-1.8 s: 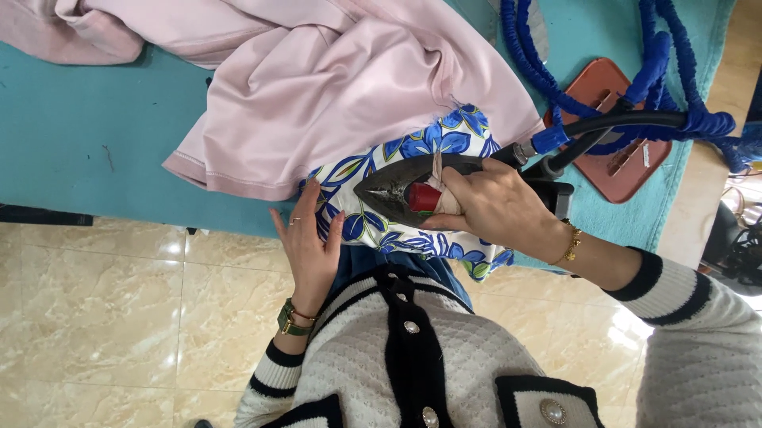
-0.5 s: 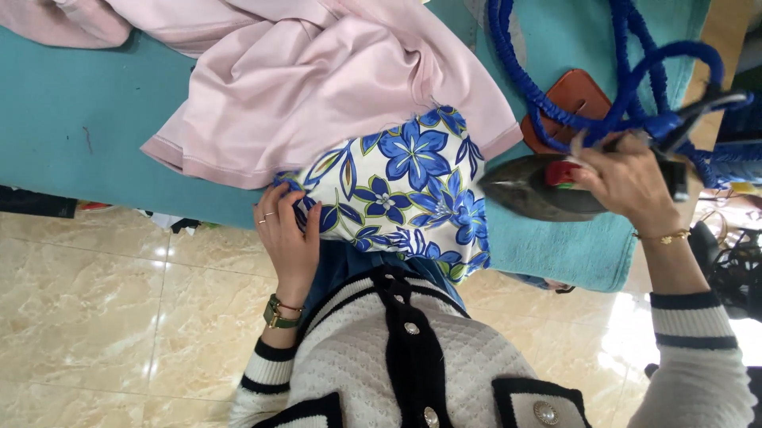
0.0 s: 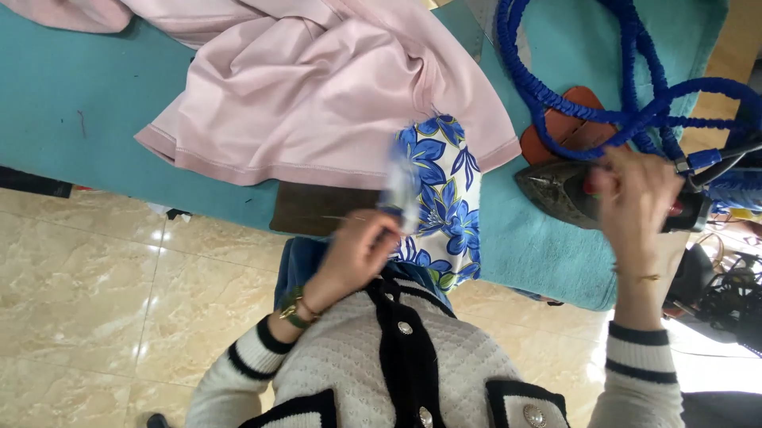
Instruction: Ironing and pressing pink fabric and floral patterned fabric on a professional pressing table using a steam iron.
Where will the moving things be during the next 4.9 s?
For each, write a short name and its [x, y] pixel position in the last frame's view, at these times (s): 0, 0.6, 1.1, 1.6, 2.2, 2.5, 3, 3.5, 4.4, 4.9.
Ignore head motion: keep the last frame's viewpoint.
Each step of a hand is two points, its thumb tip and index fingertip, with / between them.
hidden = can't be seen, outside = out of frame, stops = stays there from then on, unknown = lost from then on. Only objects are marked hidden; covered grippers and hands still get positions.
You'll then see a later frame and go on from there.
steam iron with red handle and blue hose: [598, 196] [599, 197] [599, 197] [599, 197] [599, 197] [599, 197] [599, 197] [599, 197] [553, 202] [379, 198]
blue and white floral cloth: [435, 200] [441, 248] [434, 247] [434, 247] [429, 252] [411, 255] [431, 258] [373, 191] [370, 179] [370, 179]
pink garment: [327, 95] [341, 98] [307, 111] [308, 113] [286, 109] stops
left hand: [398, 236]/[398, 235] [320, 142]/[310, 143] [223, 178]/[219, 162] [292, 37]/[285, 43] [384, 258]/[384, 204] [383, 250]/[395, 239] [321, 265]/[332, 262] [363, 203]/[347, 168] [309, 221]/[288, 188] [292, 224]/[279, 186]
right hand: [603, 166]/[607, 152] [471, 254]/[467, 241] [472, 194]/[467, 185] [461, 146]/[461, 161] [433, 240]/[433, 209] [413, 269]/[399, 226] [516, 241]/[529, 225] [396, 221]/[385, 175] [535, 212]/[562, 166] [345, 215]/[371, 183]

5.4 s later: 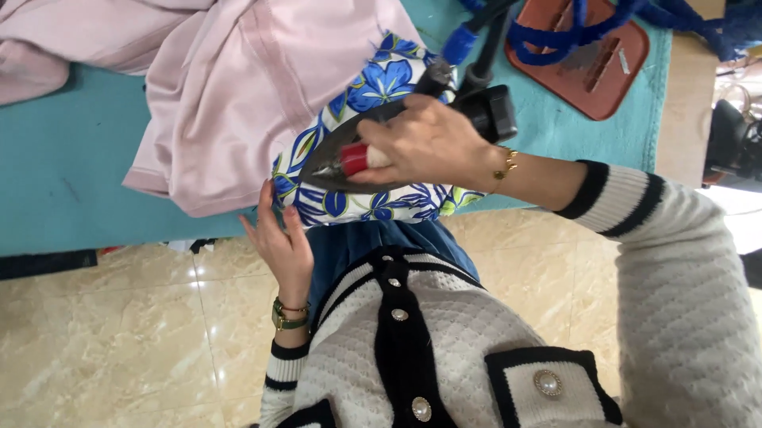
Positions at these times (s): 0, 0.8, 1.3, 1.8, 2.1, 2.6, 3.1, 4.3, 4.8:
steam iron with red handle and blue hose: [387, 149] [342, 159] [387, 140] [403, 148] [509, 138] [600, 83] [597, 95] stops
blue and white floral cloth: [369, 125] [369, 125] [369, 125] [369, 125] [369, 125] [390, 148] [443, 157] [390, 47] [390, 47]
pink garment: [256, 89] [256, 89] [256, 89] [256, 89] [256, 89] [256, 89] [256, 89] [216, 150] [205, 86]
left hand: [290, 207]/[269, 182] [280, 212]/[264, 188] [287, 208]/[272, 183] [304, 202]/[279, 185] [309, 198]/[286, 186] [331, 198]/[330, 198] [473, 211]/[469, 204] [94, 375]/[109, 357] [81, 160]/[53, 175]
right hand: [355, 182]/[376, 141] [327, 187]/[347, 147] [355, 183]/[366, 136] [398, 197]/[402, 147] [504, 157]/[499, 127] [610, 62]/[624, 55] [468, 161]/[469, 174] [378, 69]/[355, 52] outside

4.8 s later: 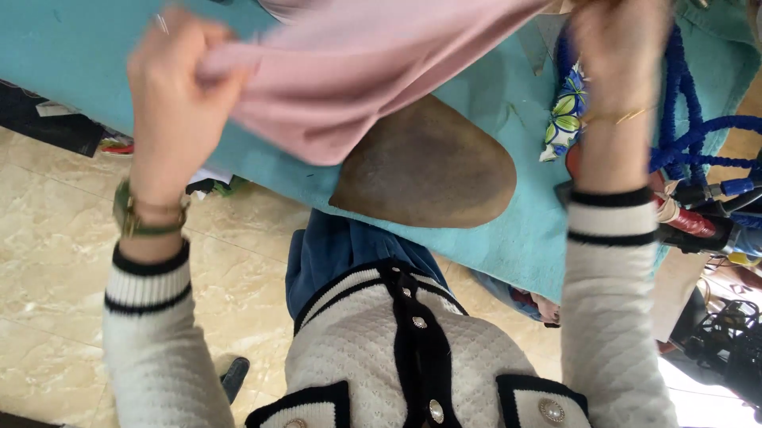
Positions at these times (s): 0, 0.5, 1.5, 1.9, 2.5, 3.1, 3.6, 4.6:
blue and white floral cloth: [567, 109] [567, 109] [567, 109] [634, 76] [700, 182] [497, 259] [474, 228] [471, 169]
pink garment: [363, 59] [449, 39] [428, 111] [424, 85] stops
right hand: [591, 22]/[579, 33] [667, 60]/[684, 34] [554, 166]/[554, 157] [592, 89]/[604, 94] [582, 292]/[571, 287] [557, 286]/[553, 272] [429, 247]/[424, 214] [448, 225]/[451, 178]

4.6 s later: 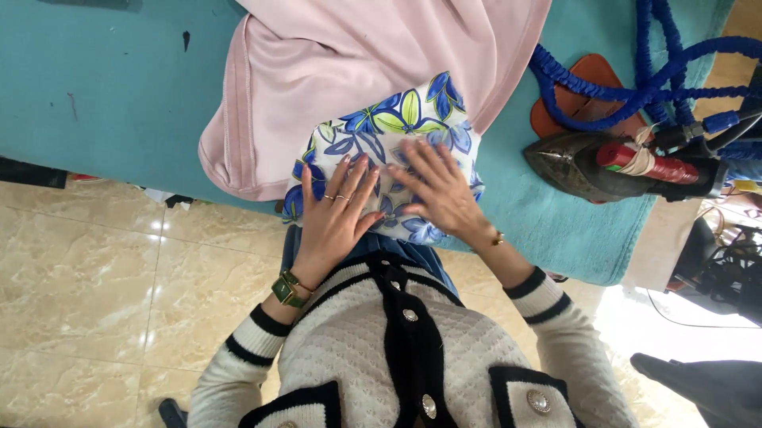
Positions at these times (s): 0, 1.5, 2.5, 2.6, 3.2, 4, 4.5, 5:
steam iron with red handle and blue hose: [613, 166] [317, 195] [327, 182] [325, 183] [435, 166] [395, 169] [461, 183] [616, 180]
blue and white floral cloth: [387, 160] [341, 143] [341, 143] [341, 143] [341, 143] [341, 143] [369, 155] [391, 161]
left hand: [380, 211]/[370, 167] [254, 193]/[253, 174] [242, 184]/[241, 168] [234, 180]/[233, 164] [226, 182]/[228, 169] [255, 173]/[259, 160] [298, 159]/[286, 139] [288, 156]/[287, 155]
right hand: [406, 210]/[399, 160] [322, 219]/[341, 184] [298, 230]/[329, 187] [289, 230]/[323, 187] [415, 202]/[435, 161] [358, 211]/[384, 176] [447, 229]/[453, 193] [606, 170]/[628, 168]

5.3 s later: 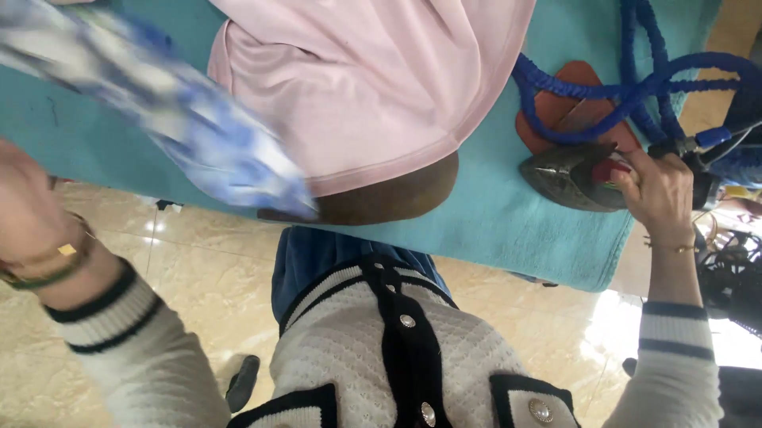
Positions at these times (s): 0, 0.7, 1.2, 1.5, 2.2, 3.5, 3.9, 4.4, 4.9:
blue and white floral cloth: [299, 135] [82, 43] [82, 43] [82, 43] [82, 43] [82, 43] [82, 48] outside [271, 296]
pink garment: [369, 89] [352, 96] [327, 95] [324, 99] [340, 103] [314, 94] stops
right hand: [615, 168]/[629, 164] [458, 126]/[457, 114] [375, 204]/[373, 170] [450, 88]/[442, 107] [514, 133]/[521, 123] [491, 188]/[501, 180] [459, 184]/[467, 174] [299, 268]/[314, 202] [362, 282]/[358, 268]

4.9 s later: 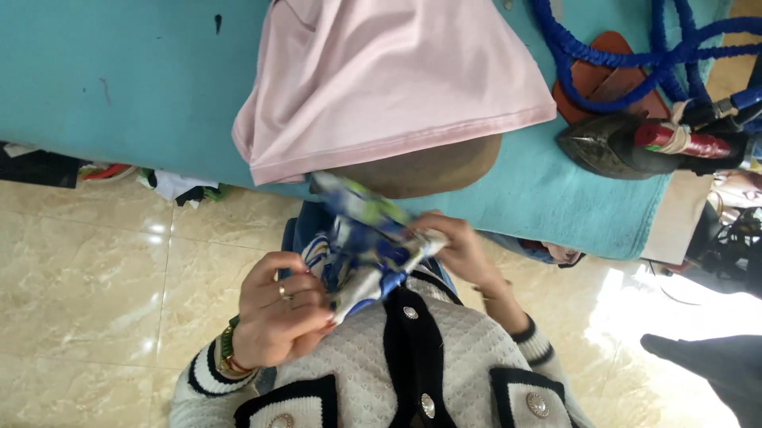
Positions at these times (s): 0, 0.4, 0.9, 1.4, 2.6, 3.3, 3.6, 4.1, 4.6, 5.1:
steam iron with red handle and blue hose: [645, 146] [645, 146] [645, 146] [641, 151] [512, 133] [369, 147] [408, 145] [482, 132] [502, 142] [632, 147]
blue and white floral cloth: [363, 244] [459, 215] [446, 139] [427, 127] [427, 127] [427, 127] [427, 127] [427, 127] [429, 131] [387, 103]
left hand: [333, 317]/[325, 324] [347, 173]/[344, 172] [325, 136]/[309, 130] [319, 164]/[316, 162] [353, 172]/[349, 149] [291, 169]/[288, 155] [314, 157]/[314, 146] [344, 147]/[345, 137] [370, 118]/[361, 100] [216, 31]/[216, 42]
right hand: [417, 247]/[412, 234] [544, 168]/[553, 160] [599, 127]/[642, 73] [626, 153]/[658, 99] [498, 141]/[520, 113] [322, 182]/[343, 146] [370, 176]/[393, 143] [454, 161]/[475, 131] [504, 179]/[502, 140] [625, 143]/[639, 132]

